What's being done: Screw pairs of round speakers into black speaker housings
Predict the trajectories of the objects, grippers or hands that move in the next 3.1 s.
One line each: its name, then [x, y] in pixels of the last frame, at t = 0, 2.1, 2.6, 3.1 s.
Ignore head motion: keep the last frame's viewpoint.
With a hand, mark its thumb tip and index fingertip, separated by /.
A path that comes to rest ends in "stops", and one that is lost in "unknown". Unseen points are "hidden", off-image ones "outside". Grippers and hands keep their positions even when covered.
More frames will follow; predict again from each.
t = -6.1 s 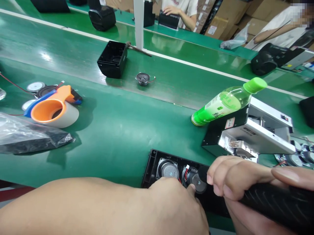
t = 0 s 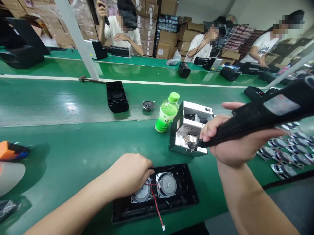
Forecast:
black electric screwdriver: [260, 114] hidden hidden [257, 121]
left hand: [150, 170]/[145, 177] [152, 174]/[149, 177] [144, 183]/[140, 187] [133, 199]/[142, 184]

